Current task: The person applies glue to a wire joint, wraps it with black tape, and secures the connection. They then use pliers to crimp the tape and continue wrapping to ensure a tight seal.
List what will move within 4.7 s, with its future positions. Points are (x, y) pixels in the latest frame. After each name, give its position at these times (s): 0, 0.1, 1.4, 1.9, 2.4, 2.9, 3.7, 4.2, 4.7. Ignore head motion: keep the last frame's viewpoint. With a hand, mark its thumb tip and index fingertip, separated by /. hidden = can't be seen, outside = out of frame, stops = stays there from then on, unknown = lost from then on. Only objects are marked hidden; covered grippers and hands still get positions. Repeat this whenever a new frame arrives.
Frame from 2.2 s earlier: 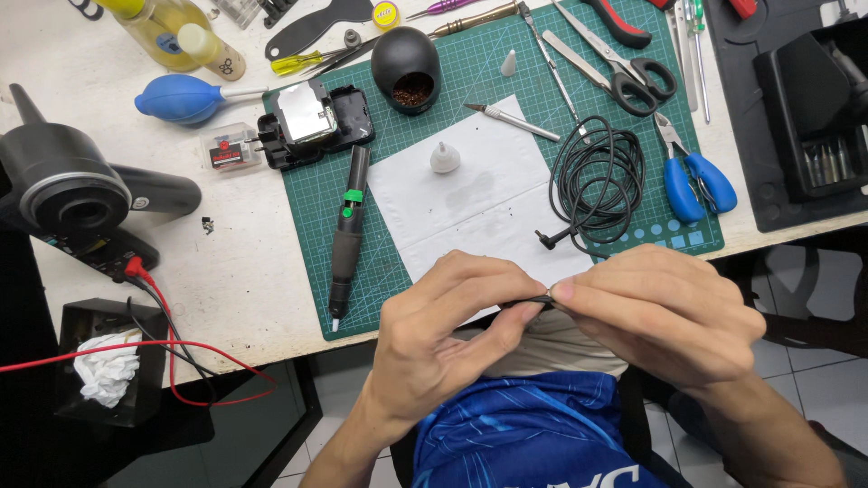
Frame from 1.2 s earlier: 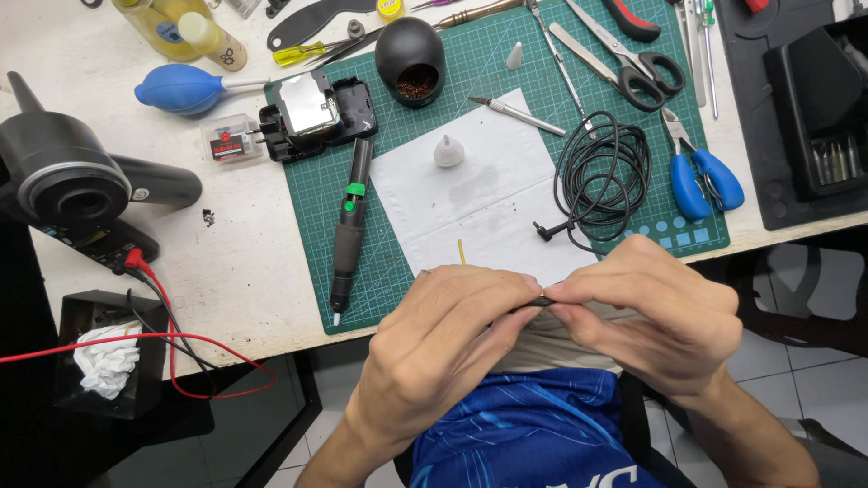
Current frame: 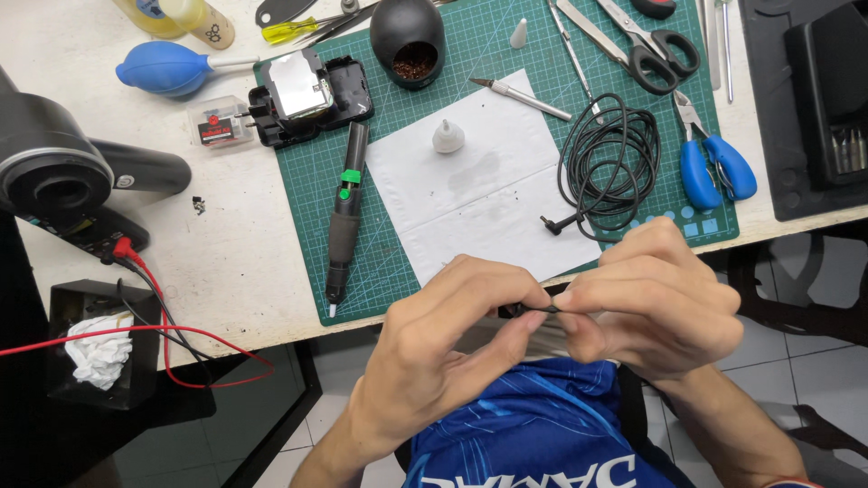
black power cable: (545, 309) (550, 314) (474, 288) (495, 310) (501, 316) (490, 321) (497, 321) (501, 319) (507, 319)
small white glue bottle: (448, 138) (448, 138) (424, 146) (574, 271) (572, 316) (568, 319) (585, 330) (603, 327) (616, 326)
left hand: (536, 317)/(541, 304) (541, 323)/(545, 309) (460, 296)/(462, 283) (484, 319)/(483, 301) (492, 325)/(488, 312) (486, 328)/(483, 317) (495, 329)/(488, 314) (497, 324)/(494, 312) (504, 325)/(500, 314)
right hand: (562, 322)/(570, 299) (560, 316)/(570, 302) (427, 155)/(452, 143) (607, 293)/(578, 235) (618, 337)/(588, 271) (616, 340)/(587, 274) (620, 352)/(591, 287) unknown

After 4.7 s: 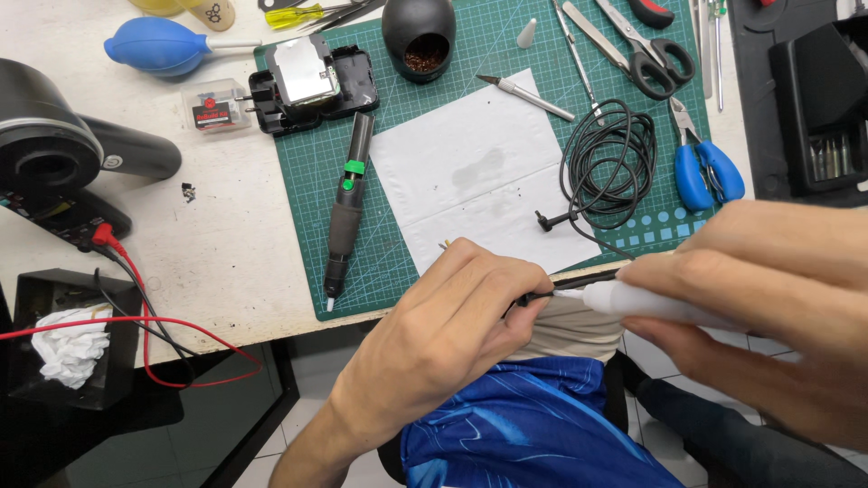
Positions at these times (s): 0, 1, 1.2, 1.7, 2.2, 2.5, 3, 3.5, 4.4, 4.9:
black power cable: (547, 294) (532, 292) (536, 287) (557, 281) (562, 280) (565, 290) (566, 297) (554, 300) (568, 300) (554, 296)
small white glue bottle: (648, 302) (489, 151) stops
red and black handled pliers: (648, 11) (648, 11) (648, 11) (648, 11) (648, 11) (648, 11) hidden hidden hidden (725, 23)
left hand: (543, 300)/(539, 289) (524, 298)/(524, 289) (523, 294)/(524, 282) (544, 288)/(548, 274) (548, 291)/(548, 271) (557, 298)/(559, 279) (563, 304)/(566, 291) (551, 309)/(554, 292) (566, 310)/(562, 302) (551, 305)/(547, 300)
right hand: (732, 302)/(687, 247) (494, 167)/(497, 132) (513, 174)/(497, 116) (572, 293)/(573, 270) (561, 295)/(573, 270) (563, 293)/(576, 283) (567, 296)/(577, 293) (566, 306)/(575, 296) unknown

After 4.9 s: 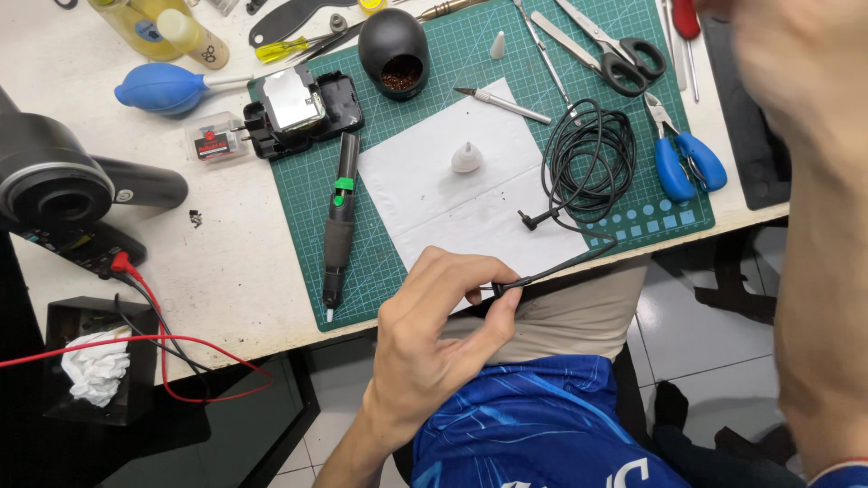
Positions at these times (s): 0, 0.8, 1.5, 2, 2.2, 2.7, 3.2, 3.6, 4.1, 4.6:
black power cable: (517, 283) (565, 277) (560, 274) (561, 280) (561, 282) (564, 284) (562, 281) (549, 269) (552, 280) (561, 297)
red and black handled pliers: (685, 16) (575, 294) (570, 287) (568, 294) (569, 297) (573, 303) (572, 306) (565, 285) (561, 287) (539, 261)
left hand: (515, 292)/(511, 287) (558, 284)/(555, 278) (552, 280)/(547, 273) (553, 286)/(546, 281) (552, 287)/(547, 282) (553, 288)/(550, 284) (553, 291)/(551, 286) (543, 274)/(537, 267) (547, 282)/(541, 273) (565, 298)/(549, 292)
right hand: outside (551, 307)/(543, 259) (539, 300)/(538, 259) (543, 306)/(537, 268) (545, 305)/(539, 273) (551, 307)/(546, 285) (552, 308)/(548, 303) (548, 290)/(535, 260) (544, 276)/(524, 253) (532, 279)/(525, 260)

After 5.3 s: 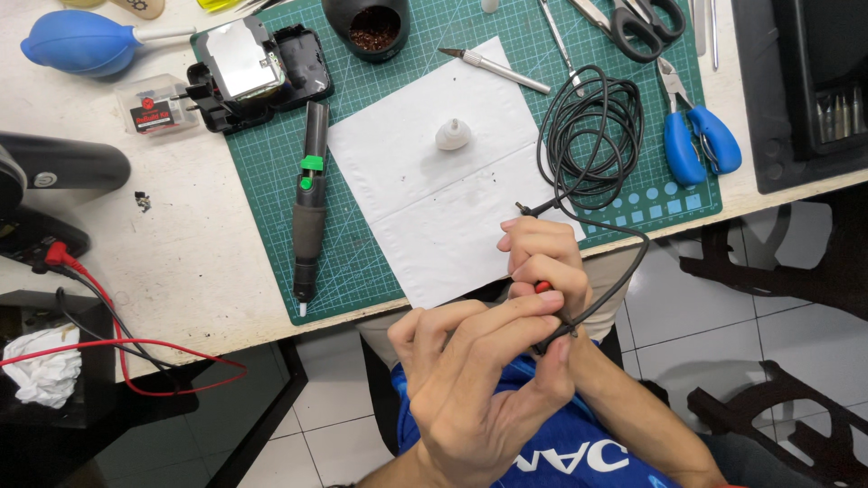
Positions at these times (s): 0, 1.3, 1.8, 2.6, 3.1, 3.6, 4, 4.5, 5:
black power cable: (567, 327) (553, 301) (555, 301) (547, 310) (507, 280) (541, 313) (549, 293) (551, 279) (553, 292)
red and black handled pliers: (542, 289) (559, 321) (558, 323) (556, 328) (666, 282) outside outside stops
left hand: (560, 326)/(548, 321) (536, 313)/(533, 297) (542, 314)/(534, 306) (537, 310)/(533, 307) (503, 285)/(500, 283) (533, 317)/(532, 318) (529, 296)/(537, 302) (529, 275)/(533, 281) (536, 294)/(541, 294)
right hand: (519, 268)/(518, 288) (520, 309)/(511, 273) (519, 311)/(522, 271) (532, 314)/(523, 308) (633, 287)/(595, 268) outside (620, 199)/(602, 183) (550, 280)/(562, 263) (552, 288)/(562, 282)

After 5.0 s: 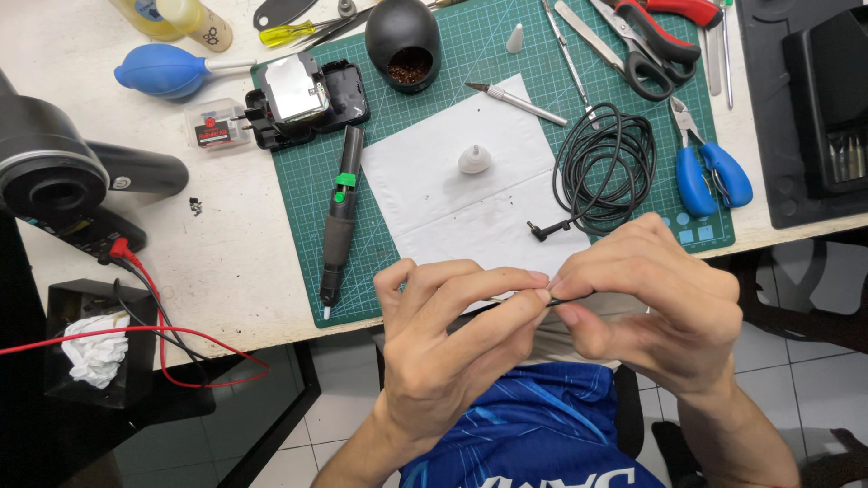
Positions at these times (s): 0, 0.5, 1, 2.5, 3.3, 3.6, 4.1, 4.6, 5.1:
black power cable: (553, 301) (550, 304) (541, 306) (552, 333) (552, 331) (547, 330) (548, 338) (550, 333) (545, 328)
left hand: (538, 301)/(542, 301) (543, 306)/(541, 299) (534, 312)/(531, 300) (552, 331)/(541, 324) (550, 343)/(550, 317) (544, 343)/(546, 323) (549, 344)/(549, 331) (548, 337)/(545, 326) (544, 333)/(541, 323)
right hand: (553, 297)/(563, 293) (565, 331)/(567, 305) (560, 324)/(560, 300) (559, 325)/(570, 324) (564, 319)/(581, 324) (556, 326)/(572, 327) (558, 339)/(568, 331) (550, 329)/(566, 327) (554, 338)/(565, 316)

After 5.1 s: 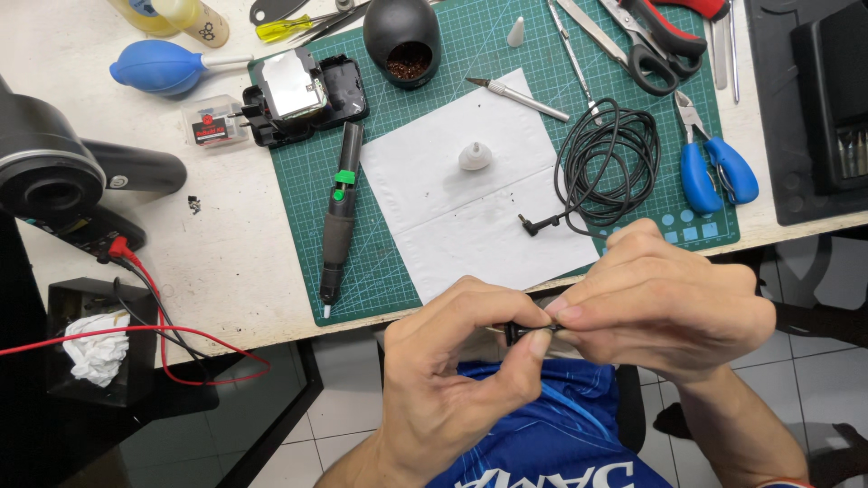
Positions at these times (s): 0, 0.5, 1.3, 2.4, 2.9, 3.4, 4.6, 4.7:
black power cable: (545, 328) (548, 324) (550, 326) (554, 350) (558, 354) (571, 357) stops
left hand: (544, 333)/(541, 323) (544, 333)/(545, 324) (553, 336)/(550, 323) (551, 359)/(544, 347) (554, 351)/(548, 352) (575, 346)/(564, 354) (568, 338)/(566, 363) (567, 329)/(567, 354)
right hand: (554, 338)/(566, 316) (572, 329)/(568, 304) (560, 326)/(572, 313) (566, 364)/(571, 336) (571, 366)/(575, 339) (588, 356)/(595, 338) (594, 354)/(587, 349) (597, 338)/(591, 348)

